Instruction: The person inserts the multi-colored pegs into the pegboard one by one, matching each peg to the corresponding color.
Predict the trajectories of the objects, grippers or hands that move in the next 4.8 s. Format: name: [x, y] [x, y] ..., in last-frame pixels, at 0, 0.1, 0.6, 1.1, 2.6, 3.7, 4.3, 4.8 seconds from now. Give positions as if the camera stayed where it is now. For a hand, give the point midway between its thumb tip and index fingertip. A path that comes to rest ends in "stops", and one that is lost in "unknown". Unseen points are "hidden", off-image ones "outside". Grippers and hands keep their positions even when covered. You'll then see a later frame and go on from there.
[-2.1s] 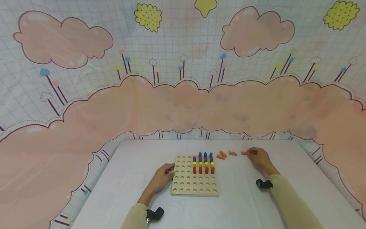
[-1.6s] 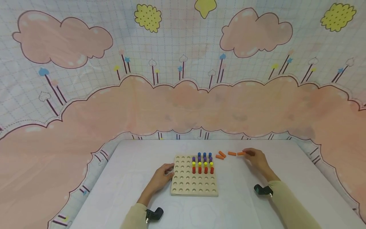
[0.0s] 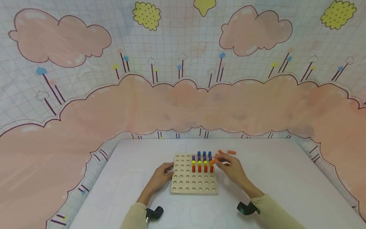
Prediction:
orange peg: [213, 162] [212, 163] [202, 171] [197, 173] [194, 175] stops
right hand: [211, 160] [209, 162] [199, 169] [192, 171] [192, 170] [223, 148] [228, 150] [229, 152]

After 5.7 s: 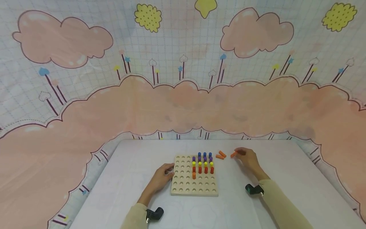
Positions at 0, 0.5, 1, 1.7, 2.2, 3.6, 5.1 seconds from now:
orange peg: [234, 155] [228, 156] [218, 162] [205, 173] [201, 174] stops
right hand: [232, 153] [225, 153] [214, 159] [201, 172] [197, 173] [214, 154] [222, 155]

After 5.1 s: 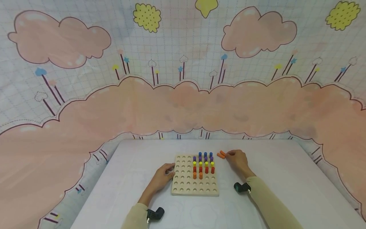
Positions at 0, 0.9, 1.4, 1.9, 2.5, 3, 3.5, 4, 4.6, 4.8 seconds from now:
orange peg: [224, 154] [230, 155] [227, 153] [223, 157] [213, 166] [209, 173] [206, 175] stops
right hand: [223, 155] [229, 154] [227, 151] [221, 156] [211, 163] [206, 170] [203, 173] [203, 174] [213, 159] [217, 156]

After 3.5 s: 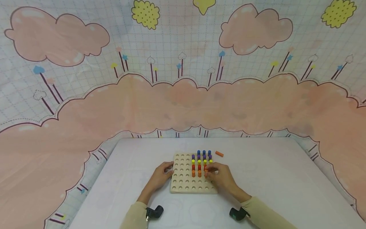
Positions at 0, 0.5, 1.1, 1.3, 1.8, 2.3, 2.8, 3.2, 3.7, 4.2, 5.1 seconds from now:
orange peg: [220, 153] [220, 153] [220, 153] [220, 153] [219, 155] [219, 154] [223, 157] [221, 157] [219, 163] [214, 170] hidden
right hand: [202, 171] [203, 172] [212, 157] [216, 154] [219, 155] [218, 157] [221, 154] [219, 154] [216, 161] [211, 168] unknown

